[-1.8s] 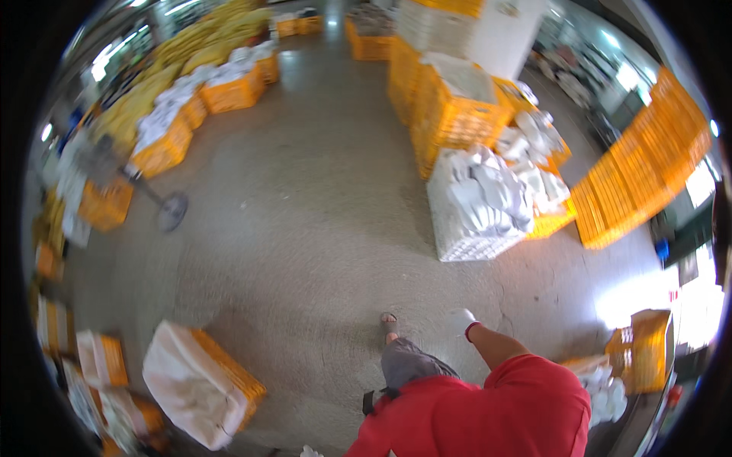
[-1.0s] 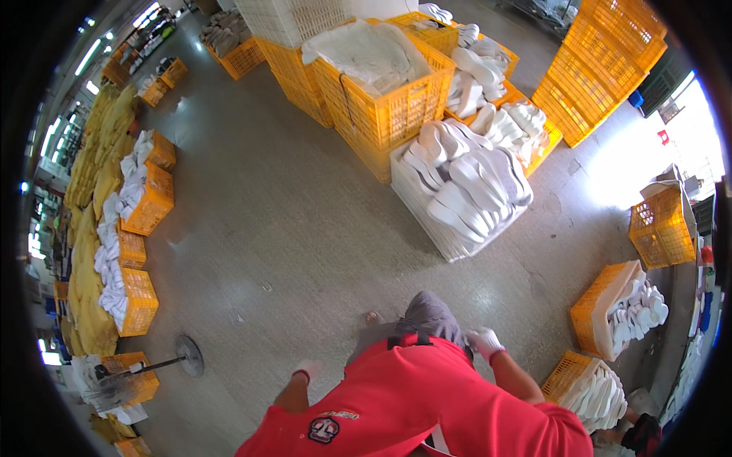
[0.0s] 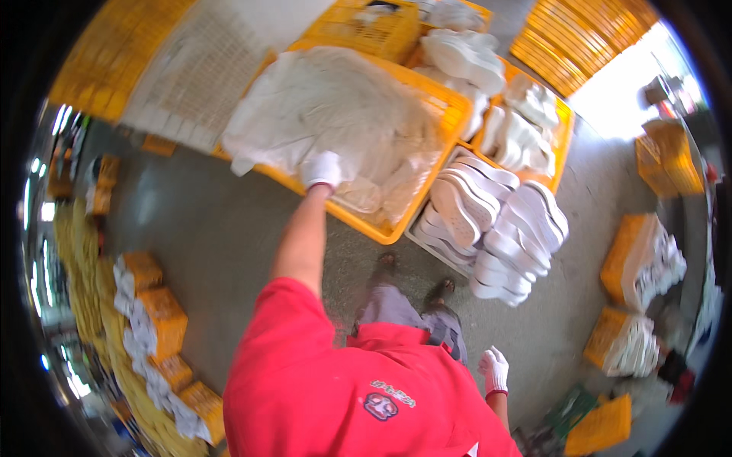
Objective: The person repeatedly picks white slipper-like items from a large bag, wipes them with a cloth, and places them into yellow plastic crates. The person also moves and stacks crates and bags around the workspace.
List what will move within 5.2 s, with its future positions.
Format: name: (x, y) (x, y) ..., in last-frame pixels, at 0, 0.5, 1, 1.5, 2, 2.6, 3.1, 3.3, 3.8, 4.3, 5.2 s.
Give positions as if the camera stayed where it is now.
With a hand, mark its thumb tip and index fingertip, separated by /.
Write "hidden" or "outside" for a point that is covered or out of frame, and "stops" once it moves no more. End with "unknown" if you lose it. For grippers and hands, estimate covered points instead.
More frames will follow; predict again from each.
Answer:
white woven sack: (332, 128) (334, 131) (465, 185) (579, 450) outside (622, 448) (616, 441) (612, 431) (611, 421) (613, 426) (605, 444)
empty yellow plastic crate: (599, 425) (599, 425) (599, 425) (599, 425) (599, 425) (599, 425) (607, 434) (603, 428) (608, 428) (611, 442) (611, 442)
left hand: (336, 158)/(324, 155) (339, 149)/(331, 147) (516, 199)/(520, 172) (592, 442)/(600, 435) (593, 405)/(600, 383) (642, 428)/(640, 430) (628, 430)/(634, 424) (631, 417)/(635, 409) (634, 403)/(636, 395) (629, 431)/(632, 426) (641, 419)/(640, 421)
right hand: (488, 350)/(489, 344) (465, 364)/(467, 361) (490, 379)/(519, 371) outside/(562, 452) outside outside (578, 456)/(575, 456) (576, 456)/outside outside (604, 434)/(601, 435) outside

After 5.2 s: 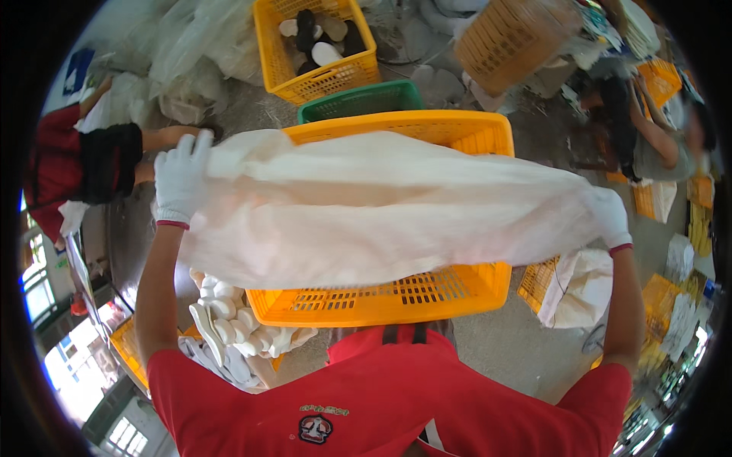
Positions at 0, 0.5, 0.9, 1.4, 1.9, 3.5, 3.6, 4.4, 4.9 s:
white woven sack: (389, 211) (372, 184) (379, 176) (372, 193) (360, 190) (514, 344) stops
empty yellow plastic crate: (383, 228) (383, 228) (383, 228) (367, 211) (355, 200) (495, 317) stops
left hand: (199, 162)/(200, 140) (218, 188)/(214, 188) (275, 239)/(272, 219) (274, 325)/(272, 315) (230, 231)/(243, 222) (433, 378)/(432, 372) (429, 396)/(427, 393) (419, 422)/(417, 417) (395, 424)/(400, 418)
right hand: (578, 208)/(575, 199) (519, 157)/(525, 165) (487, 237)/(489, 210) (456, 269)/(450, 264) (477, 254)/(480, 254) (350, 395)/(347, 391) (366, 407)/(363, 403) (335, 431)/(334, 428) (335, 439)/(333, 435)

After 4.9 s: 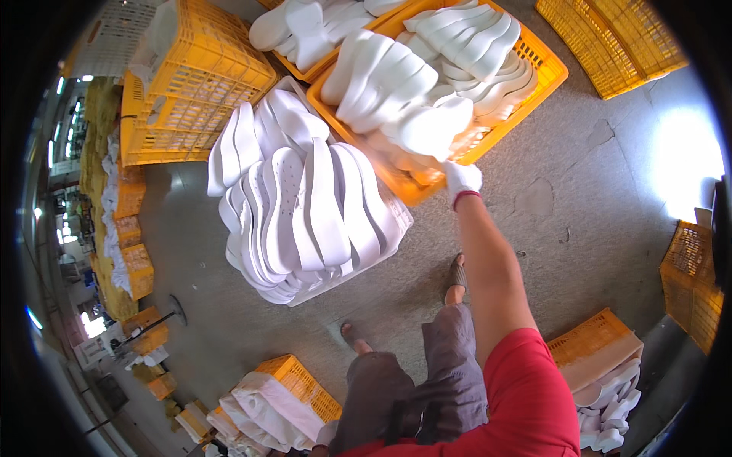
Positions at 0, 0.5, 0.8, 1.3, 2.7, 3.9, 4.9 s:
yellow crate of white soles: (435, 91) (507, 181) (534, 260) (499, 332) outside outside hidden
left hand: (343, 425)/(343, 426) (365, 336)/(357, 320) (423, 271)/(419, 255) (402, 381)/(399, 370) outside outside outside/(321, 456)
right hand: (448, 164)/(453, 161) (529, 268)/(535, 260) (519, 333)/(525, 325) (455, 396)/(453, 380) outside outside (440, 437)/(440, 435)

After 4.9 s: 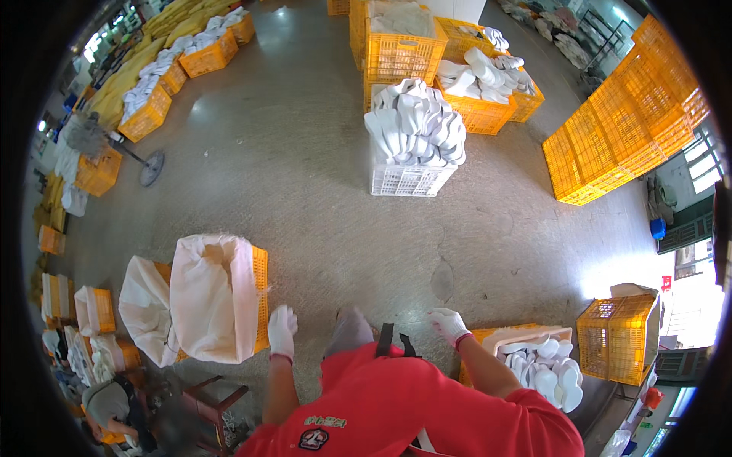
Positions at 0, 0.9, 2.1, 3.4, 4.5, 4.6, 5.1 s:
white crate of white soles: (414, 137) (412, 131) (378, 199) (179, 298) (170, 298) (171, 304) (204, 344)
left hand: (284, 315)/(288, 313) (407, 178)/(407, 181) (338, 235)/(339, 245) (163, 353)/(173, 354) (185, 371)/(184, 374) (185, 375)/(185, 378) (248, 401)/(255, 403)
right hand: (432, 321)/(430, 322) (487, 236)/(490, 235) (418, 135)/(417, 137) (172, 189)/(176, 197) (177, 197)/(187, 201) (175, 202)/(184, 205) (162, 248)/(174, 252)

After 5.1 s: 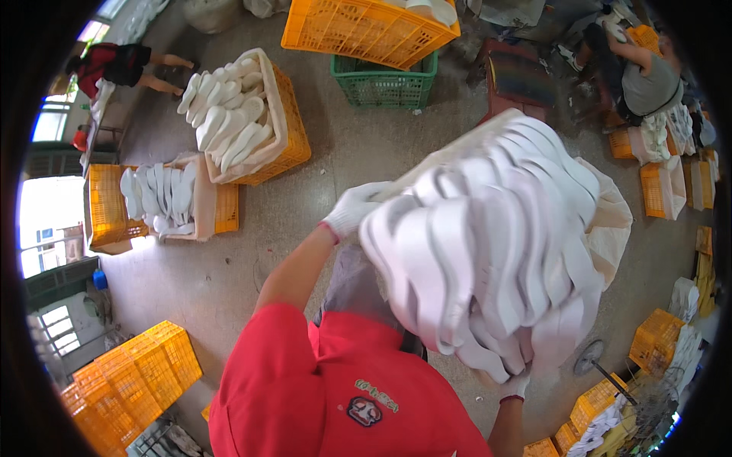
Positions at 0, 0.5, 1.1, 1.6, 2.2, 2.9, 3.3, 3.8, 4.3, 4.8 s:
white crate of white soles: (486, 246) (404, 155) (431, 97) stops
translucent white bag: hidden hidden hidden outside outside outside outside outside (322, 285) (307, 76)
left hand: (395, 201)/(395, 187) (258, 175)/(263, 165) (328, 185)/(336, 184) (409, 350)/(407, 344) (433, 407)/(431, 402) (377, 424)/(380, 422) (373, 452)/(378, 446) outside (130, 395)/(121, 353) outside
right hand: (532, 357)/(521, 346) (515, 228)/(510, 219) (397, 345)/(399, 340) outside outside outside outside outside (520, 388)/(519, 380) (565, 251)/(561, 249)

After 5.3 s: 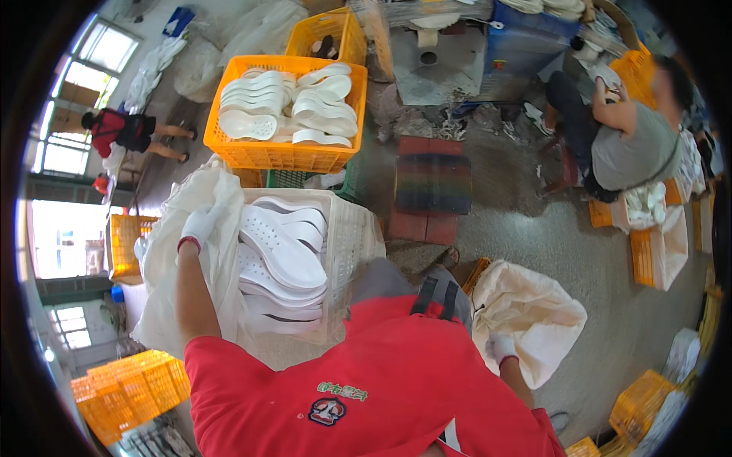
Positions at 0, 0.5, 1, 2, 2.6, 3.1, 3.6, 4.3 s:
sack-lined yellow crate with black cord: (524, 320) (531, 298) (522, 280) (539, 175) (516, 310) (528, 248) (553, 181) (540, 150)
left hand: (222, 204)/(216, 214) (276, 157)/(271, 148) (402, 195)/(405, 183) (404, 125)/(399, 141) (424, 136)/(416, 136) (432, 145)/(429, 147) (441, 120)/(437, 123) (327, 65)/(326, 63)
right hand: (492, 332)/(490, 338) (493, 259)/(490, 266) (462, 265)/(472, 271) (465, 133)/(469, 148) (499, 274)/(499, 282) (504, 216)/(502, 227) (517, 156)/(515, 160) (515, 137)/(513, 137)

